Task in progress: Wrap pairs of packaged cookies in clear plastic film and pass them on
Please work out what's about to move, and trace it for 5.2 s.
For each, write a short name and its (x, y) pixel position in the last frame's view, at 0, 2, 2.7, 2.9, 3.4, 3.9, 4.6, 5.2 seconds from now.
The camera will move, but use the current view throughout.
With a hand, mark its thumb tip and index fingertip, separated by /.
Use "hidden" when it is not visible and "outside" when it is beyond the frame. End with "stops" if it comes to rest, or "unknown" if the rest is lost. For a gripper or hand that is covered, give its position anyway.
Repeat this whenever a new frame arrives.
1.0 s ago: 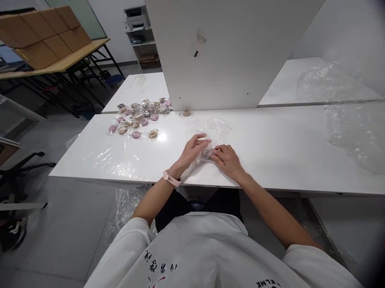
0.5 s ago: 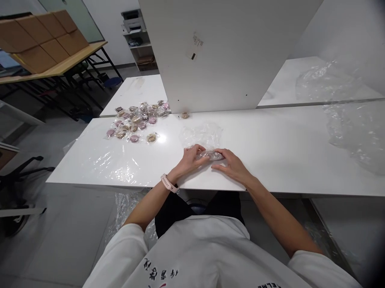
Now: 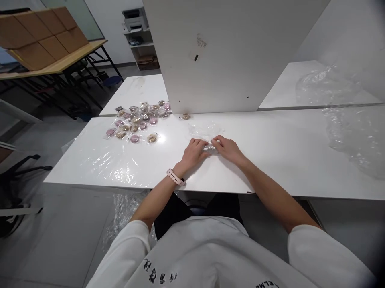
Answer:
film-wrapped cookie bundle: (209, 147) (262, 103) (266, 104) stops
clear plastic film sheet: (356, 138) (356, 138) (267, 152) (246, 152) (226, 159) (209, 127) (223, 158) (223, 158)
left hand: (209, 152)/(207, 146) (214, 136)/(215, 138) (213, 134)/(208, 130) (218, 144)/(204, 128) (181, 155)/(189, 147) (149, 131)/(121, 104) (168, 187)/(181, 182) (162, 145)/(153, 129)
right hand: (211, 143)/(212, 144) (263, 105)/(266, 97) (231, 176)/(228, 164) (259, 174)/(258, 161) (264, 150)/(264, 144) (265, 113)/(273, 112) (296, 154)/(286, 156) (203, 152)/(200, 142)

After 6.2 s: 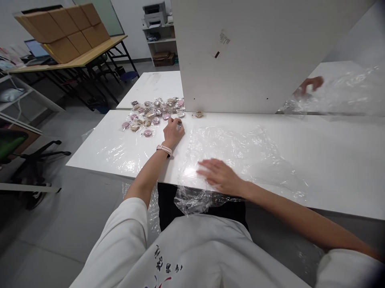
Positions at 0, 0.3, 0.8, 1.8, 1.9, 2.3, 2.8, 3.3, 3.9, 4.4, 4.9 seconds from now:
clear plastic film sheet: (238, 158) (237, 162) (237, 162) (236, 165) (235, 163) (237, 151) (237, 149) (237, 151) (235, 150) (230, 150) (249, 151)
packaged golden cookie: (188, 138) (198, 140) (211, 165) (211, 178) (211, 178) (211, 178) (204, 165) (206, 162) (208, 157) (211, 155) hidden
packaged dark brown cookie: (179, 123) (201, 138) (222, 163) (222, 163) (222, 163) (222, 163) (220, 156) (222, 156) (221, 151) (222, 152) hidden
left hand: (180, 126)/(180, 122) (203, 137)/(204, 140) (211, 172)/(212, 172) (182, 168)/(180, 173) (186, 152)/(187, 155) (204, 146)/(204, 140) (202, 162)/(210, 151) (204, 146)/(204, 147) (201, 147)/(202, 148) (201, 145)/(191, 145) (225, 158)/(229, 147)
right hand: (208, 178)/(197, 173) (228, 149)/(221, 143) (228, 151)/(223, 150) (233, 195)/(232, 180) (241, 181)/(238, 175) (255, 145)/(251, 140) (218, 168)/(218, 149) (227, 150)/(227, 154) (223, 154)/(222, 153) (227, 148)/(222, 148) (225, 151)/(222, 153)

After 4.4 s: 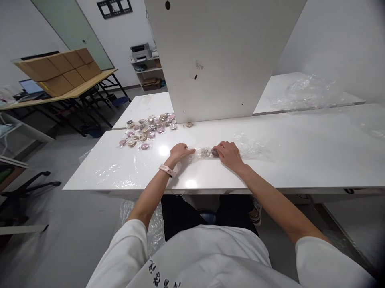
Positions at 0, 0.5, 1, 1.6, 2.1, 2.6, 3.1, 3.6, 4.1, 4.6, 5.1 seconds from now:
clear plastic film sheet: (221, 150) (238, 147) (231, 145) (205, 143) (210, 148) (207, 149) (236, 134) (256, 111) (260, 109) stops
clear plastic film sheet: (373, 128) (373, 128) (373, 128) (373, 128) (373, 128) (373, 128) (373, 128) (373, 128) (363, 127) (271, 155) (249, 163)
left hand: (195, 149)/(187, 150) (218, 156)/(219, 146) (209, 158)/(217, 152) (207, 156)/(212, 151) (210, 155)/(208, 150) (201, 140)/(203, 146) (196, 139)/(197, 139) (199, 141)/(202, 142) (200, 141)/(202, 143) (205, 135)/(210, 140) (198, 147)/(196, 140)
right hand: (218, 148)/(214, 149) (217, 151)/(215, 154) (242, 159)/(241, 155) (211, 149)/(208, 151) (214, 152)/(212, 150) (204, 158)/(202, 144) (237, 128)/(236, 130) (257, 112)/(256, 101) (298, 114)/(296, 117) (239, 183)/(236, 168) (250, 169)/(247, 168)

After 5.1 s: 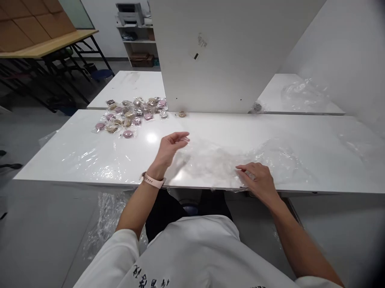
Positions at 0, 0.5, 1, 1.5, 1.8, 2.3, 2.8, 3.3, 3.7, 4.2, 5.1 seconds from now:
clear plastic film sheet: (238, 162) (204, 171) (197, 159) (195, 129) (200, 174) (218, 176) (210, 159) (203, 155) (208, 145) (214, 146) (214, 146)
left hand: (190, 143)/(188, 134) (107, 158)/(99, 153) (148, 149)/(147, 148) (60, 149)/(59, 153) (105, 175)/(102, 175) (199, 169)/(195, 168) (170, 126)/(168, 126) (163, 134)/(166, 134) (173, 125)/(179, 118) (163, 124)/(162, 117) (155, 135)/(145, 118)
right hand: (240, 170)/(237, 168) (244, 189)/(237, 187) (243, 140)/(247, 143) (281, 153)/(277, 151) (273, 181)/(272, 175) (237, 170)/(234, 165) (272, 164)/(269, 167) (241, 126)/(242, 125) (258, 108)/(260, 107) (240, 147)/(236, 142) (233, 148)/(229, 145)

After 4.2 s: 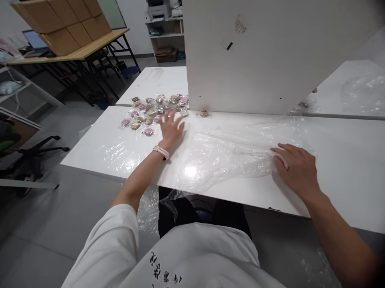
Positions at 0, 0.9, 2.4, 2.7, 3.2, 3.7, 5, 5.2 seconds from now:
clear plastic film sheet: (238, 154) (238, 154) (254, 168) (256, 165) (251, 166) (255, 166) (243, 148) (243, 148)
packaged pink cookie: (149, 131) hidden (222, 173) (223, 179) (223, 179) (223, 179) (222, 178) (222, 176)
packaged golden cookie: hidden hidden (237, 176) (242, 183) (242, 183) (242, 183) (234, 182) (235, 178)
left hand: (183, 123)/(183, 116) (174, 134)/(166, 116) (236, 185)/(241, 161) (191, 199)/(190, 190) (177, 194)/(179, 197) (237, 175)/(238, 176) (230, 195)/(231, 196) (231, 175)/(225, 171)
right hand: (274, 157)/(268, 150) (264, 158)/(258, 153) (324, 237)/(307, 226) (257, 240)/(253, 242) (248, 222)/(251, 210) (293, 222)/(287, 212) (217, 171)/(211, 169) (221, 156)/(213, 154)

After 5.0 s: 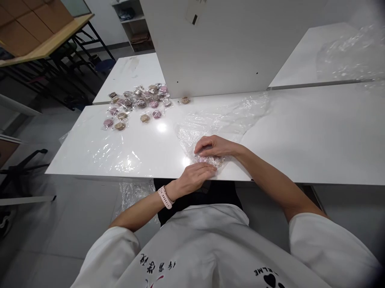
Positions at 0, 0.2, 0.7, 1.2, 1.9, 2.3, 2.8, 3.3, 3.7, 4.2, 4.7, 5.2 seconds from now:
clear plastic film sheet: (223, 130) (224, 129) (231, 131) (233, 130) (231, 129) (234, 128) (242, 128) (241, 130) (225, 133) (227, 127) (222, 130) (221, 124)
packaged pink cookie: (203, 160) (203, 158) (205, 154) (206, 149) (202, 147) (204, 147) hidden hidden hidden hidden hidden hidden
packaged golden cookie: (215, 162) (216, 158) (217, 155) (218, 151) (216, 151) (217, 151) hidden hidden hidden hidden hidden hidden
left hand: (214, 175)/(215, 176) (214, 157)/(208, 154) (212, 153)/(210, 148) (207, 147)/(204, 147) (194, 148)/(187, 146) (197, 139)/(193, 131) (213, 156)/(226, 144) (221, 159)/(231, 147) (232, 147)/(226, 153) (223, 134)/(222, 136) (210, 131)/(204, 123) (220, 123)/(214, 119)
right hand: (200, 155)/(196, 154) (202, 140)/(196, 140) (218, 167)/(211, 160) (219, 148)/(219, 147) (220, 149)/(219, 145) (219, 151)/(218, 148) (222, 152)/(220, 151) (245, 148)/(246, 140) (227, 129)/(221, 127) (225, 152)/(220, 144) (223, 150)/(215, 148) (223, 127)/(226, 125)

